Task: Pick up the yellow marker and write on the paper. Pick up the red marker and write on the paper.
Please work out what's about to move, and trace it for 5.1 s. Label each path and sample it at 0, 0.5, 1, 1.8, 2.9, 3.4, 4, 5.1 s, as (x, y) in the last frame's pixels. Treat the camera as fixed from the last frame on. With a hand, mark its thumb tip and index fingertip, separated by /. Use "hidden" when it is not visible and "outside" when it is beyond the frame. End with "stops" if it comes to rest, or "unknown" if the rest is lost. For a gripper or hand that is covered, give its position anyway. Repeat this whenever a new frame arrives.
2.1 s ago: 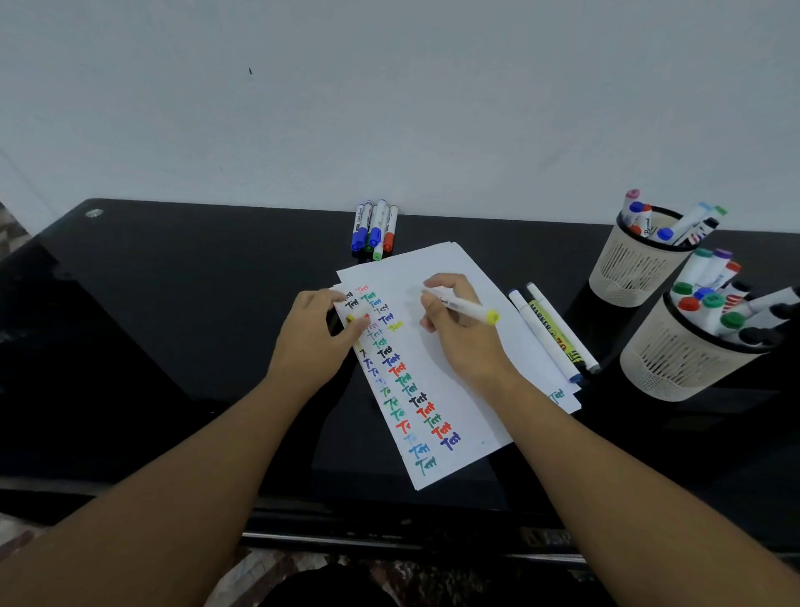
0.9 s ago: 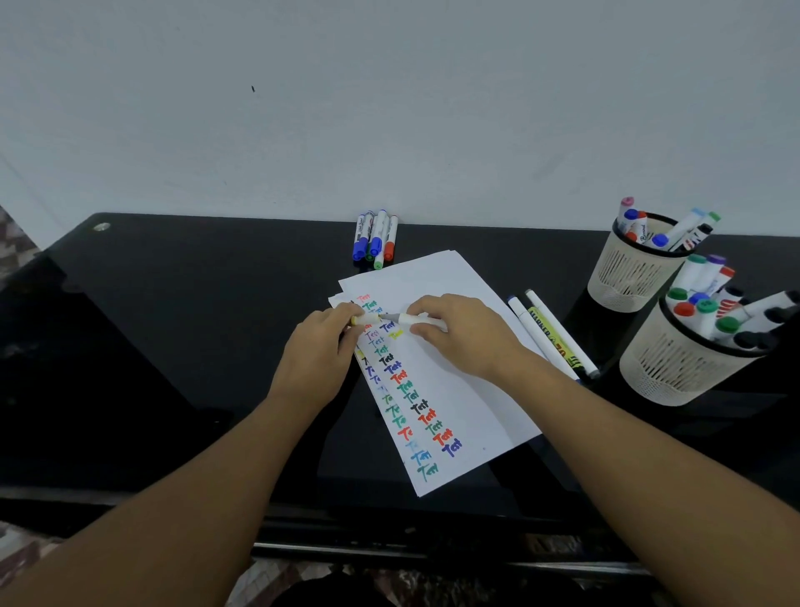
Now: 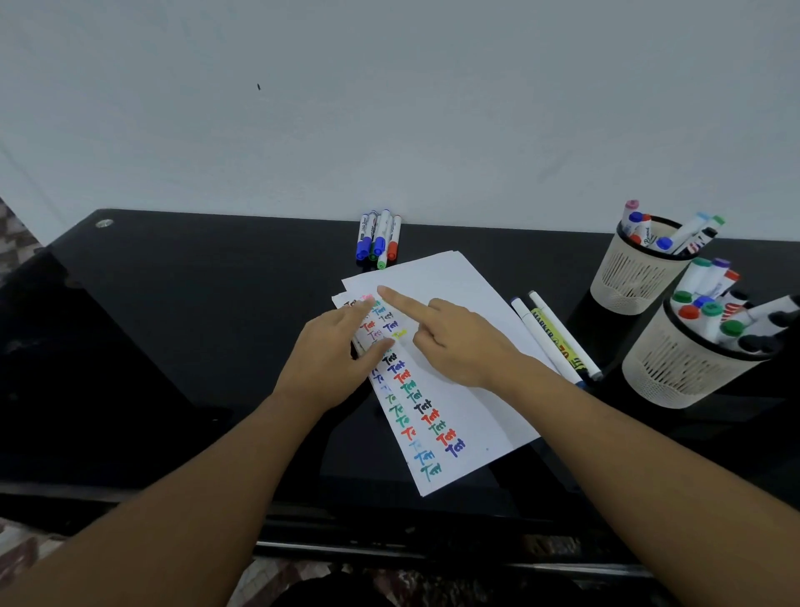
white marker with yellow ends: (430, 313) (441, 297) (513, 326) hidden hidden (540, 347) stops
red marker: (394, 238) (394, 238) (394, 238) (394, 238) (398, 249) (411, 289) (404, 325) (455, 297)
red marker cap: (391, 252) (391, 252) (391, 252) (391, 252) (396, 258) (401, 284) (395, 324) (373, 329)
left hand: (388, 338)/(367, 292) (394, 349)/(370, 314) (394, 352)/(369, 317) (392, 340)/(364, 308) (386, 336)/(362, 306) (389, 336)/(359, 299) (390, 339)/(381, 297) (381, 354)/(397, 325)
right hand: (414, 317)/(385, 276) (443, 302)/(438, 261) (515, 329)/(525, 305) (444, 283)/(432, 255) (408, 259)/(400, 250) (404, 289)/(396, 274) (399, 322)/(398, 314) (431, 297)/(420, 298)

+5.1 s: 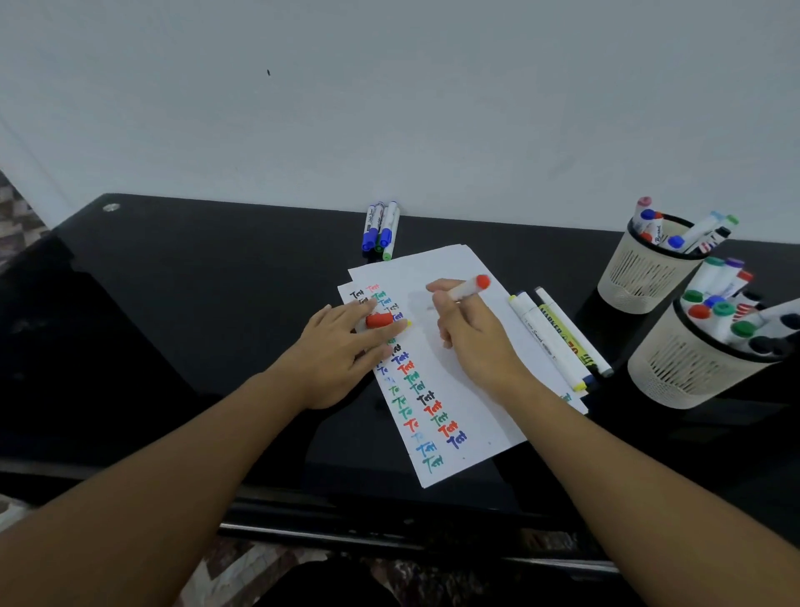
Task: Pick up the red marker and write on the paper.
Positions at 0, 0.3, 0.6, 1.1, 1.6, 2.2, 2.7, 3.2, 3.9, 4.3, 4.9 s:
red marker: (462, 290) (455, 308) (452, 315) (442, 317) (445, 317) (449, 316) (452, 315) (455, 314) (451, 310) (459, 305) (448, 326)
red marker cap: (379, 320) (375, 320) (373, 320) (373, 319) (374, 320) (373, 319) (375, 320) (374, 321) (371, 321) (382, 318) (398, 324)
left hand: (386, 347)/(402, 318) (391, 353)/(396, 317) (395, 354)/(396, 317) (393, 354)/(395, 317) (393, 355)/(395, 318) (393, 355)/(395, 317) (394, 356)/(395, 318) (396, 355)/(395, 318) (379, 322)/(378, 307) (380, 324)/(384, 302) (391, 332)/(399, 311)
right hand: (438, 291)/(427, 292) (425, 310)/(426, 310) (424, 311)/(424, 317) (416, 318)/(416, 330) (419, 317)/(422, 328) (423, 316)/(425, 329) (427, 314)/(429, 328) (430, 313)/(431, 325) (446, 328)/(441, 284) (446, 301)/(461, 266) (446, 327)/(431, 312)

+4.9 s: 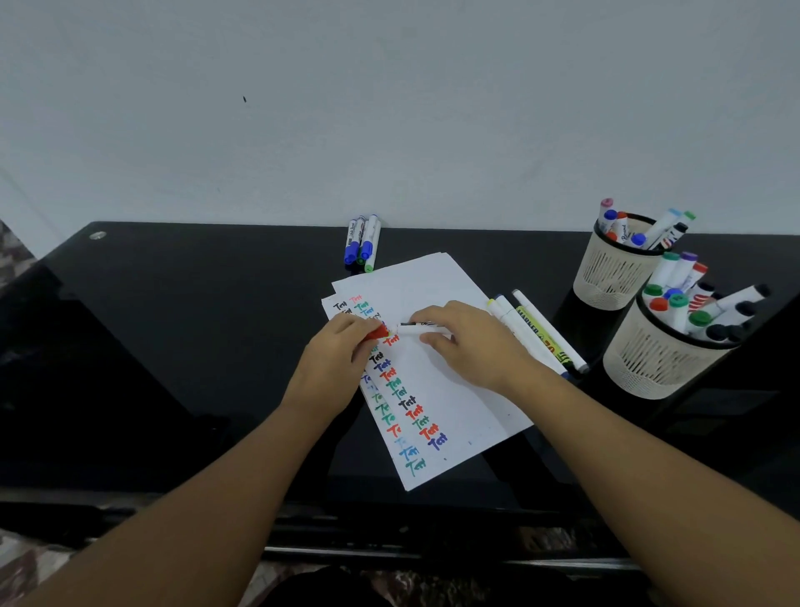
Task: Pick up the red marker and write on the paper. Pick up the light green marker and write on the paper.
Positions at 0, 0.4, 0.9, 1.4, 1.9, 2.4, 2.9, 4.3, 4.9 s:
red marker: (425, 330) (414, 340) (417, 310) (453, 322) (484, 319) (503, 327) (496, 330) (678, 170) (647, 213)
red marker cap: (378, 332) (383, 337) (409, 303) (436, 308) (469, 303) (492, 312) (485, 323) (641, 213) hidden
left hand: (371, 340)/(378, 320) (377, 344)/(380, 308) (397, 347)/(377, 309) (403, 353)/(378, 315) (400, 353)/(375, 320) (400, 352)/(377, 322) (397, 354)/(375, 324) (398, 353)/(377, 324) (405, 353)/(371, 310)
right hand: (424, 332)/(410, 319) (406, 338)/(398, 318) (428, 317)/(397, 277) (445, 327)/(428, 291) (482, 316)/(486, 300) (505, 326)/(510, 309) (493, 320)/(510, 323) (652, 182)/(662, 186) (628, 221)/(640, 222)

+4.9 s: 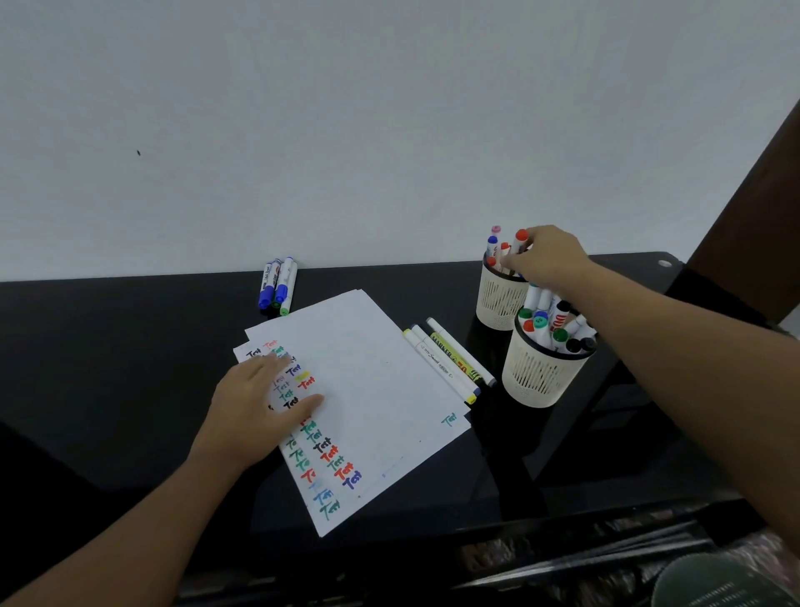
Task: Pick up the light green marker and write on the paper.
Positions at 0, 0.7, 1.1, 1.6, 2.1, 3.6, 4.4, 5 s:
white marker with yellow ends: (439, 365) (439, 365) (431, 360) (417, 295) (516, 215) (508, 261) stops
left hand: (318, 395)/(284, 355) (320, 397)/(277, 358) (318, 398)/(280, 363) (317, 399)/(280, 366) (317, 397)/(280, 367) (279, 386)/(260, 355) (272, 383)/(254, 354) (271, 380)/(255, 352)
right hand: (505, 254)/(515, 254) (439, 255)/(447, 252) (428, 355)/(447, 355) (416, 299)/(415, 287) (509, 211)/(506, 222) (320, 307)/(299, 297) (289, 297)/(281, 291) (300, 293)/(281, 295)

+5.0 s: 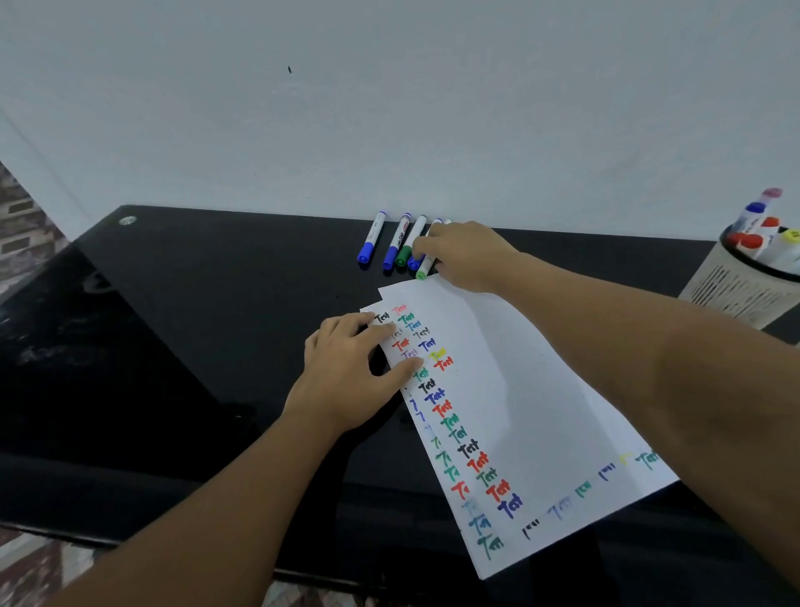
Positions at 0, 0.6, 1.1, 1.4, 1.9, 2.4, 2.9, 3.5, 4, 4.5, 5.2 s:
white marker with light green ends: (429, 259) (418, 245) (440, 340) (461, 310) (488, 351) (522, 352) (515, 362) (508, 360) (524, 357) stops
left hand: (415, 357)/(393, 317) (412, 351)/(390, 315) (405, 353)/(403, 325) (395, 346)/(391, 332) (440, 403)/(437, 347) (444, 410)/(431, 345) stops
right hand: (443, 254)/(418, 253) (428, 256)/(419, 242) (424, 337)/(423, 330) (468, 321)/(442, 307) (494, 348)/(491, 340) (468, 352)/(474, 362) (470, 361)/(467, 364) (465, 363)/(465, 366) (478, 357)/(478, 365) stops

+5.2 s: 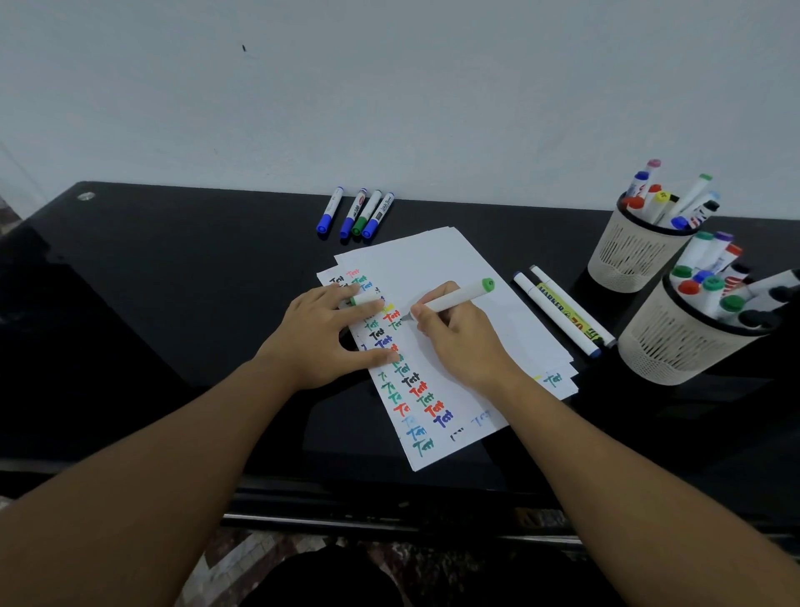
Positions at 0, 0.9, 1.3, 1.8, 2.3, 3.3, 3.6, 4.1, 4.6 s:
white marker with light green ends: (450, 299) (449, 301) (440, 294) (437, 298) (429, 300) (420, 291) (427, 269) (440, 274) (453, 283)
left hand: (389, 351)/(379, 300) (360, 303)/(356, 291) (359, 299)/(359, 285) (362, 296)/(359, 281) (366, 300)/(368, 282) (377, 309)/(366, 275) (377, 310)/(369, 290) (391, 322)/(370, 296) (389, 323)/(368, 300)
right hand: (418, 301)/(419, 309) (444, 319)/(437, 262) (431, 317)/(447, 244) (441, 299)/(435, 290) (430, 300)/(418, 292) (408, 290)/(392, 260) (423, 272)/(414, 250) (420, 274)/(419, 251) (475, 291)/(444, 252)

